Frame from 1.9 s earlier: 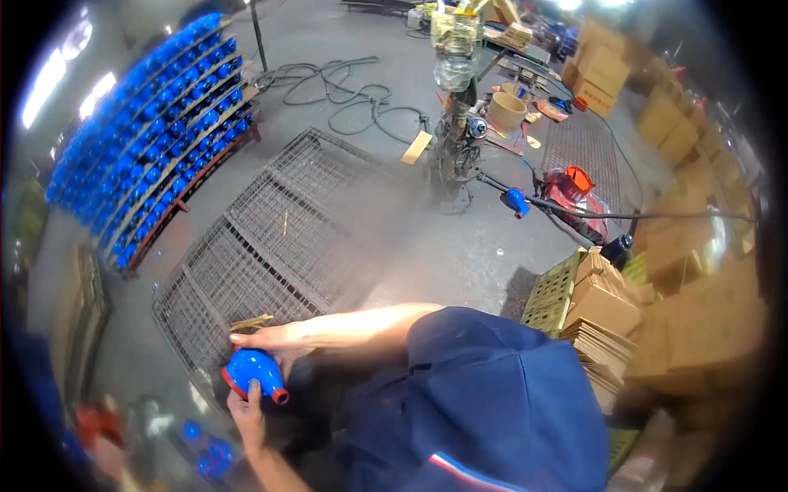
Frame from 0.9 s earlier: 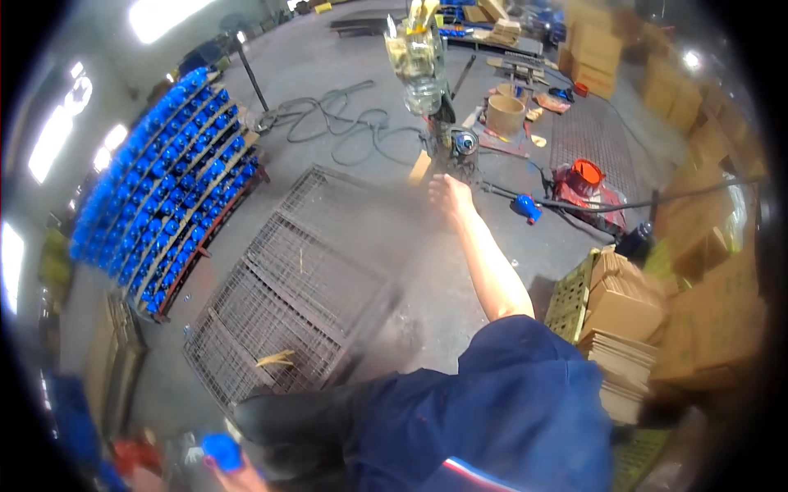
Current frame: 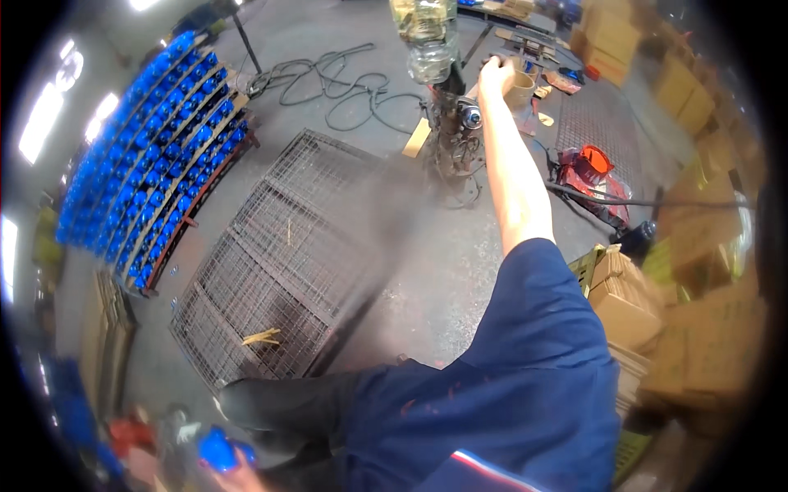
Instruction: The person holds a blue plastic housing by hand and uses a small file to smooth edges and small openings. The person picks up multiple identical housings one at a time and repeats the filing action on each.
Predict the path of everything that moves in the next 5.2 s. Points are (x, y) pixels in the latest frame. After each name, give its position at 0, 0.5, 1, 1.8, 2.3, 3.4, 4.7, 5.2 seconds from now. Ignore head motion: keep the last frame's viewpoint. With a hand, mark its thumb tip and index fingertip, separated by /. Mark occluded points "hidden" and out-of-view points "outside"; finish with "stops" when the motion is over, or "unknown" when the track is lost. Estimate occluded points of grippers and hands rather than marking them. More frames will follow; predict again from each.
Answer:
blue housing with red rims: (219, 450) (232, 471) (224, 438) (233, 440) (233, 439) (231, 430) stops
large flat metal file: hidden hidden hidden (190, 380) (195, 400) (225, 415) (235, 402) (239, 410)
left hand: (208, 469)/(204, 446) (220, 483)/(217, 473) (231, 439)/(228, 435) (242, 432)/(237, 432) (239, 427)/(235, 428) (247, 421)/(239, 425) stops
right hand: (495, 57)/(490, 55) (396, 93)/(412, 86) (411, 52)/(414, 59) (219, 374)/(215, 375) (222, 417)/(225, 420) (251, 419)/(233, 408) (266, 406)/(244, 400) (273, 409)/(246, 413)

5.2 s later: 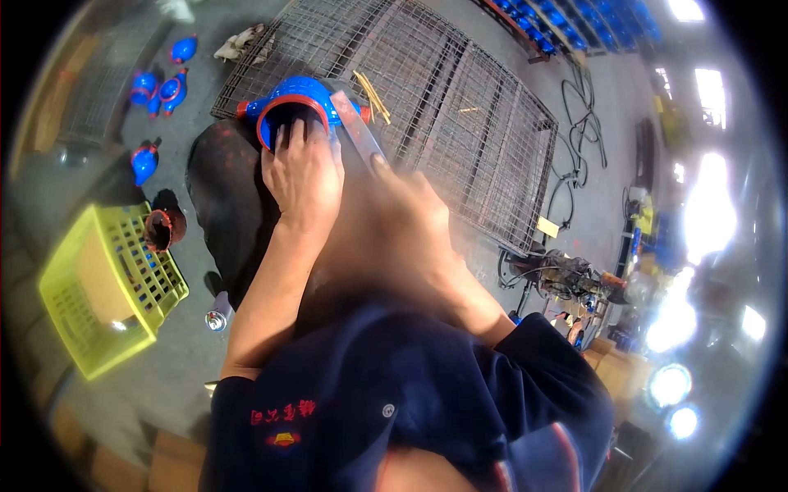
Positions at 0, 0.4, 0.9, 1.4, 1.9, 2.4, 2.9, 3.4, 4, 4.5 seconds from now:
blue housing with red rims: (299, 109) (297, 106) (296, 106) (294, 109) (296, 109) (246, 102) (251, 102) (320, 95) (315, 80) (304, 8)
large flat metal file: (361, 138) (368, 145) (364, 144) (359, 145) (471, 123) (548, 266) (568, 257) (585, 243) (565, 286) (601, 314)
left hand: (330, 140)/(314, 123) (326, 131)/(315, 123) (325, 134)/(311, 124) (328, 137)/(311, 125) (335, 127)/(314, 128) (236, 94)/(232, 95) (248, 87)/(243, 74) (331, 67)/(319, 64) (330, 51)/(319, 55) outside
right hand: (380, 196)/(376, 162) (388, 202)/(385, 171) (387, 200)/(381, 170) (380, 196)/(376, 164) (465, 160)/(480, 138) (548, 268)/(541, 256) (579, 268)/(585, 256) (586, 253)/(593, 246) (552, 288)/(547, 276) (607, 312)/(607, 311)

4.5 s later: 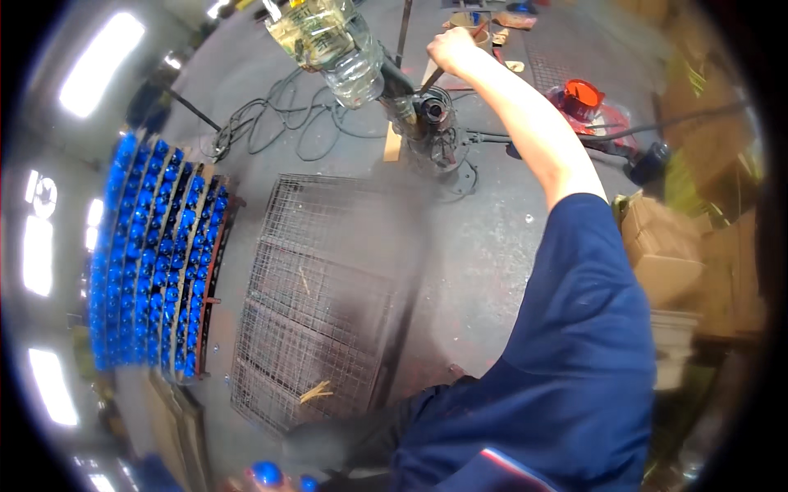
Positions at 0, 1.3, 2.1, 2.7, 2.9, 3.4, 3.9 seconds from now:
blue housing with red rims: (266, 475) (290, 487) (289, 489) outside (310, 489) (304, 480) (297, 476)
small thin metal file: hidden hidden hidden (348, 426) (368, 419) (306, 442) (314, 456)
left hand: (251, 474)/(254, 469) (271, 479)/(268, 472) outside/(269, 486) outside/(312, 491) (311, 487)/(314, 485) (303, 479)/(319, 471) (289, 477)/(306, 480)
right hand: (437, 59)/(438, 56) (311, 64)/(360, 24) (415, 40)/(419, 38) (341, 413)/(340, 416) (370, 414)/(365, 414) (325, 448)/(322, 444) (316, 450)/(309, 450)

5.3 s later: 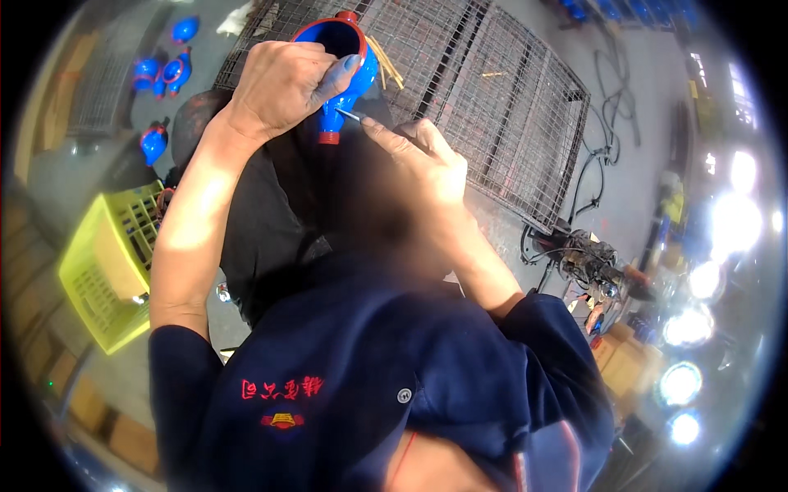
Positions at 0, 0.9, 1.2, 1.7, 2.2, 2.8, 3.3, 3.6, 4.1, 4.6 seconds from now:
small thin metal file: (355, 118) (357, 121) (355, 116) (355, 123) (350, 117) (337, 105) (336, 104) (345, 117) (363, 116) (372, 121)
left hand: (359, 67)/(320, 80) (357, 68)/(328, 82) (357, 66)/(328, 80) (353, 65)/(323, 83) (341, 65)/(316, 82) (335, 65)/(311, 82) (329, 61)/(307, 79) (331, 67)/(306, 84) (357, 57)/(323, 76) (376, 61)/(338, 80)
right hand: (402, 153)/(370, 125) (394, 155)/(370, 125) (396, 152)/(371, 122) (395, 160)/(370, 131) (393, 147)/(363, 122) (392, 138)/(361, 116) (386, 133)/(356, 109) (387, 140)/(359, 120) (406, 149)/(378, 123) (406, 149)/(387, 122)

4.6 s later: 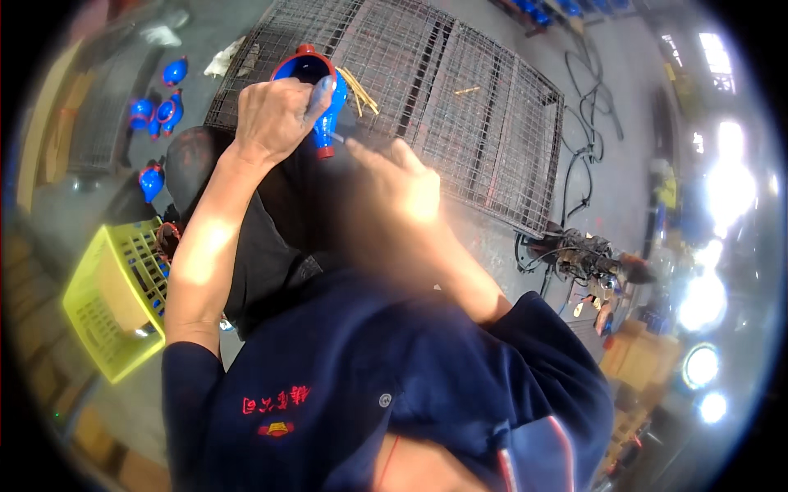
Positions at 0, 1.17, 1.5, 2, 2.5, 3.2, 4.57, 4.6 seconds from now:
blue housing with red rims: (314, 92) (245, 84) (302, 97) (268, 147) (278, 125) (256, 142) stops
small thin metal file: (340, 139) (499, 207) (467, 160) (308, 59) (326, 24) (275, 115) stops
left hand: (335, 84)/(307, 106) (210, 67)/(220, 60) (240, 100)/(279, 78) (294, 231)/(290, 187) (296, 149)/(246, 97) (247, 159)/(237, 106) (239, 166)/(212, 88) (238, 166)/(212, 87)
right hand: (374, 161)/(353, 138) (489, 203)/(491, 209) (434, 164)/(438, 142) (279, 72)/(264, 67) (290, 42)/(272, 47) (324, 129)/(292, 108) (344, 137)/(297, 113) (340, 136)/(294, 113)

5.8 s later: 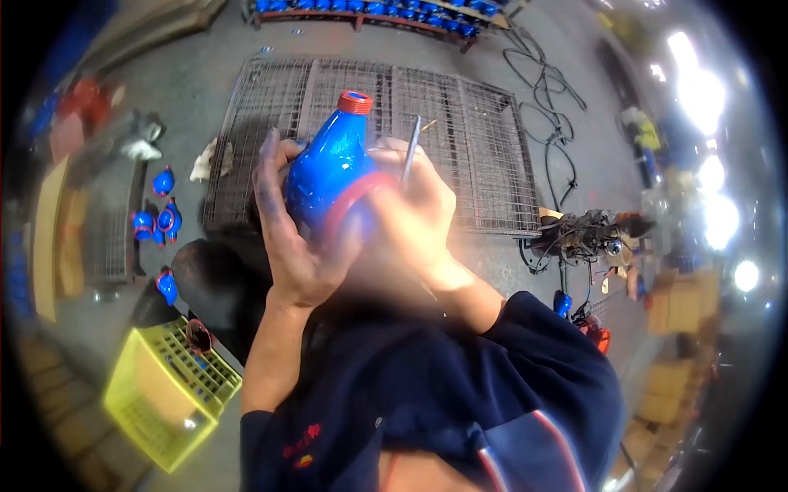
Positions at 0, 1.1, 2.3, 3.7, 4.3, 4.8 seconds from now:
blue housing with red rims: (339, 182) (421, 246) (167, 260) (124, 334) (128, 326) (133, 322)
small thin metal file: (411, 153) (486, 217) (298, 167) (172, 344) (174, 341) (185, 337)
left hand: (353, 217)/(275, 138) (400, 214)/(391, 182) (133, 283)/(178, 216) (104, 349)/(102, 292) (105, 342)/(109, 281) (107, 338)/(118, 273)
right hand: (362, 189)/(371, 156) (446, 240)/(450, 220) (314, 193)/(280, 169) (223, 329)/(179, 347) (223, 325)/(179, 339) (227, 322)/(185, 337)

